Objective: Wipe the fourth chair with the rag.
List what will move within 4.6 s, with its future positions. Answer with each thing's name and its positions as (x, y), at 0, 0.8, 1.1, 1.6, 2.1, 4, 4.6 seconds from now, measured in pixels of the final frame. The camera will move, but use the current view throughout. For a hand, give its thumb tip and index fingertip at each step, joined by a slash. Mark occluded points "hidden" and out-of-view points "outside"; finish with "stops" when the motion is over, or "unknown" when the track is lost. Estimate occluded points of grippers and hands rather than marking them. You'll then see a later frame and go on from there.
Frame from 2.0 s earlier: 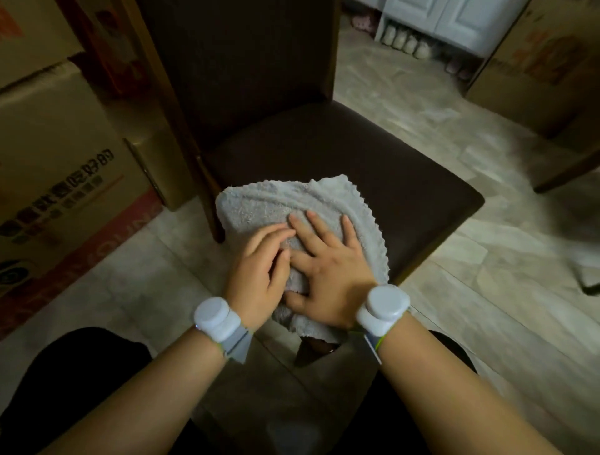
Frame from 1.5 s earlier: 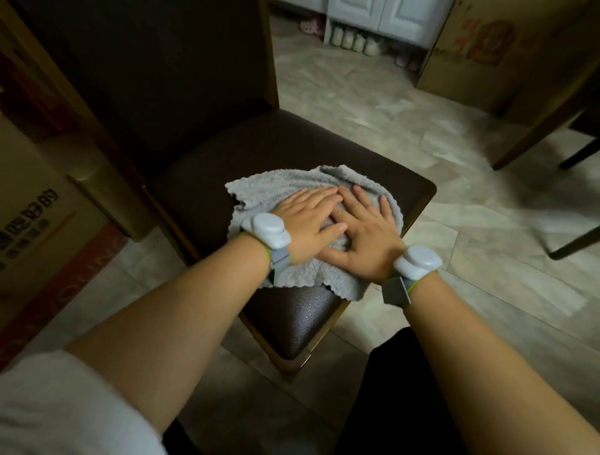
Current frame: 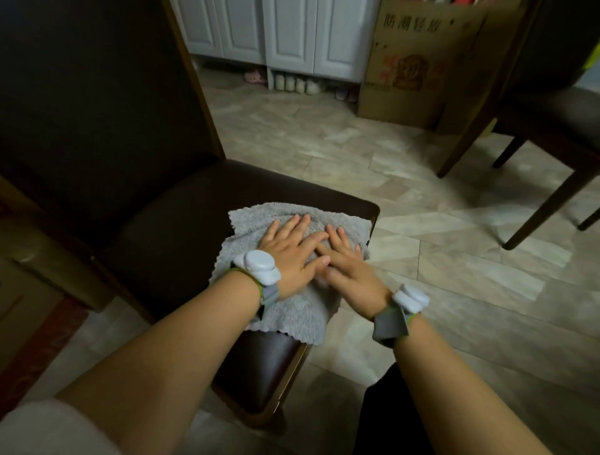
gray rag: (291, 267) (259, 243) (187, 253) (204, 212) (215, 217) (242, 195) (232, 267)
left hand: (325, 257)/(324, 227) (253, 231)/(240, 196) (180, 239)/(147, 215) (200, 190)/(184, 173) (212, 205)/(204, 179) (244, 172)/(238, 159) (223, 265)/(225, 230)
right hand: (314, 266)/(312, 232) (245, 219)/(245, 197) (165, 233)/(155, 214) (193, 183)/(190, 171) (210, 195)/(211, 177) (253, 187)/(257, 174) (229, 266)/(238, 233)

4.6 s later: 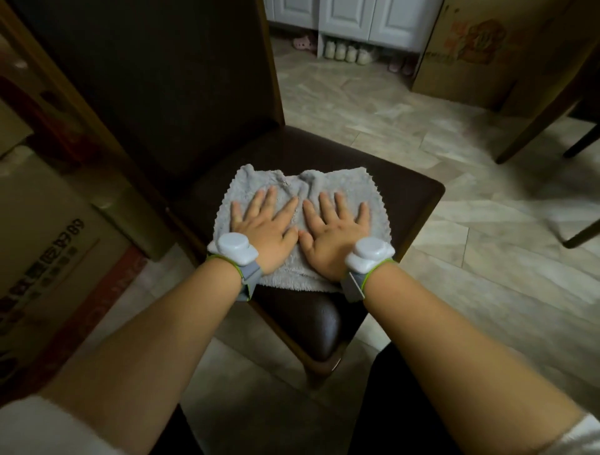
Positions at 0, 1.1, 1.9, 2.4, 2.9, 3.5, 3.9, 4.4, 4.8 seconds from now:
gray rag: (300, 228) (366, 217) (332, 245) (304, 194) (295, 186) (257, 214) (257, 227) (300, 278) (322, 261)
left hand: (293, 226)/(295, 192) (385, 196)/(385, 168) (335, 248)/(329, 201) (297, 177)/(296, 151) (292, 168)/(289, 147) (249, 200)/(238, 173) (245, 230)/(236, 194) (289, 334)/(301, 274) (333, 252)/(335, 212)
right hand: (301, 227)/(308, 197) (394, 196)/(401, 175) (340, 233)/(352, 207) (304, 172)/(313, 149) (296, 162)/(307, 141) (247, 193)/(252, 167) (246, 222)/(254, 189) (288, 330)/(311, 266) (341, 249)/(352, 215)

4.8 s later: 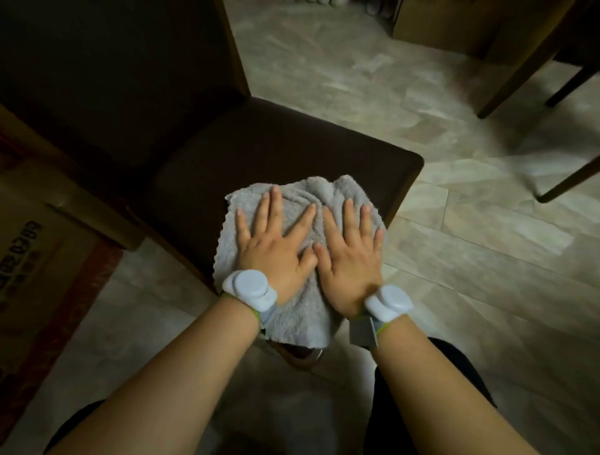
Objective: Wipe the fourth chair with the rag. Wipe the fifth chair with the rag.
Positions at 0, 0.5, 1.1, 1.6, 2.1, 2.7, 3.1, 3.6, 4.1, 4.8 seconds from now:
gray rag: (300, 255) (379, 200) hidden hidden outside outside outside outside outside outside
left hand: (311, 245)/(311, 202) (374, 176)/(360, 204) unknown
right hand: (319, 242)/(329, 204) (393, 179)/(376, 195) unknown

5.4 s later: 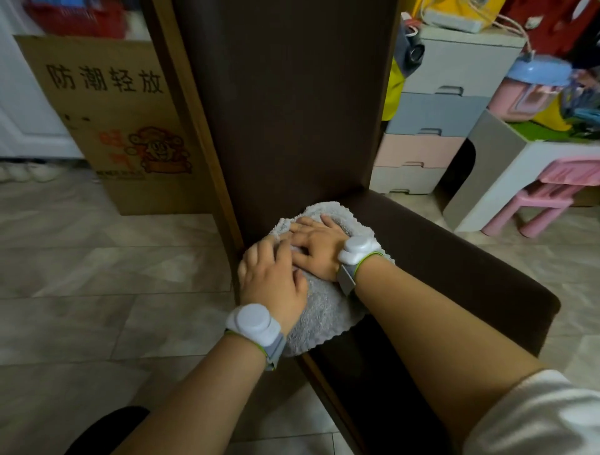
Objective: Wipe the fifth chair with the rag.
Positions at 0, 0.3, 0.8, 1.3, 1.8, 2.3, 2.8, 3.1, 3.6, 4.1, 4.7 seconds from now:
gray rag: (319, 280) (318, 270) (339, 242) (347, 232) (351, 227) (365, 231) (361, 225) (364, 224) (382, 232) (402, 288) (414, 417)
left hand: (299, 271)/(286, 243) (314, 259)/(305, 230) (350, 229)/(333, 195) (355, 221)/(347, 192) (358, 237)/(348, 207) (366, 230)/(350, 206) (367, 228)/(351, 196) (368, 227)/(352, 195) (373, 239)/(369, 204) (391, 313)/(397, 265) outside/(419, 377)
right hand: (286, 249)/(280, 234) (299, 236)/(293, 227) (336, 206)/(330, 198) (344, 197)/(352, 188) (356, 198)/(351, 190) (357, 207)/(366, 192) (347, 192)/(365, 180) (358, 195)/(373, 186) (370, 229)/(393, 202) (385, 295)/(408, 255) outside/(431, 372)

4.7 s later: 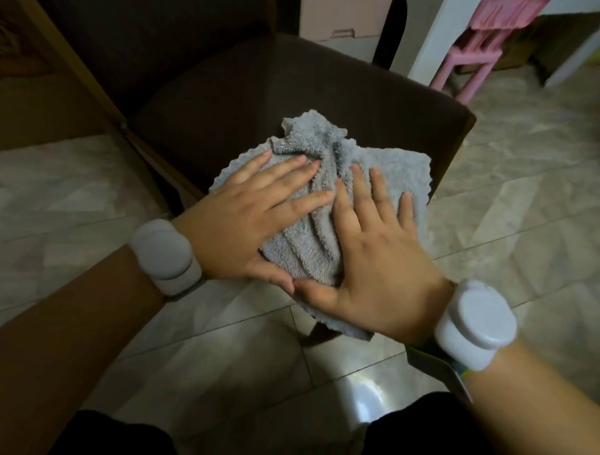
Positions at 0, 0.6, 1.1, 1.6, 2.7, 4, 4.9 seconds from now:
gray rag: (321, 220) (348, 221) (387, 172) (422, 118) (310, 61) (221, 115) (259, 176)
left hand: (305, 281)/(326, 187) (348, 309)/(389, 200) (419, 222)/(449, 129) (457, 137)/(464, 88) (310, 39)/(281, 33) (171, 121)/(159, 88) (209, 177)/(221, 104)
right hand: (290, 278)/(336, 177) (357, 306)/(364, 189) (435, 156)/(457, 126) (503, 98)/(487, 101) (322, 56)/(321, 46) (179, 131)/(168, 98) (237, 237)/(209, 141)

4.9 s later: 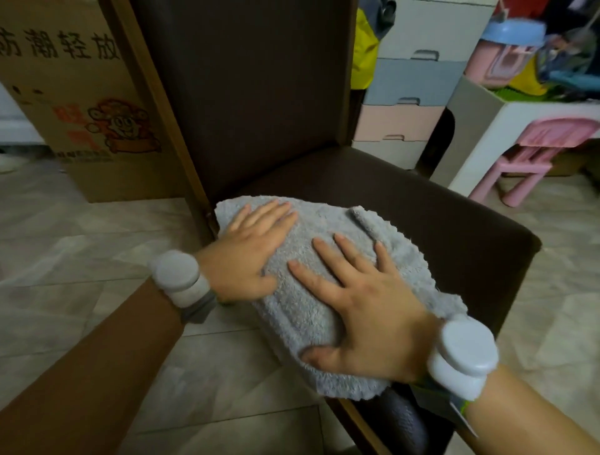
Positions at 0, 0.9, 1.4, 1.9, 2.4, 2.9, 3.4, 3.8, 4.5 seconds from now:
gray rag: (328, 286) (377, 210) (391, 198) (454, 254) (442, 277) (448, 267) (462, 277) (451, 318) (430, 335)
left hand: (279, 277)/(300, 211) (388, 192)/(381, 162) (402, 178)/(381, 151) (465, 251)/(467, 211) (469, 278)/(474, 229) (484, 267)/(482, 221) (489, 275)/(485, 225) (482, 329)/(488, 268) (477, 372)/(498, 305)
right hand: (302, 350)/(292, 253) (389, 203)/(388, 176) (404, 194)/(407, 170) (471, 271)/(479, 232) (499, 253)/(539, 242) (535, 253)/(556, 250) (507, 345)/(514, 301) (457, 425)/(471, 338) (469, 382)/(470, 365)

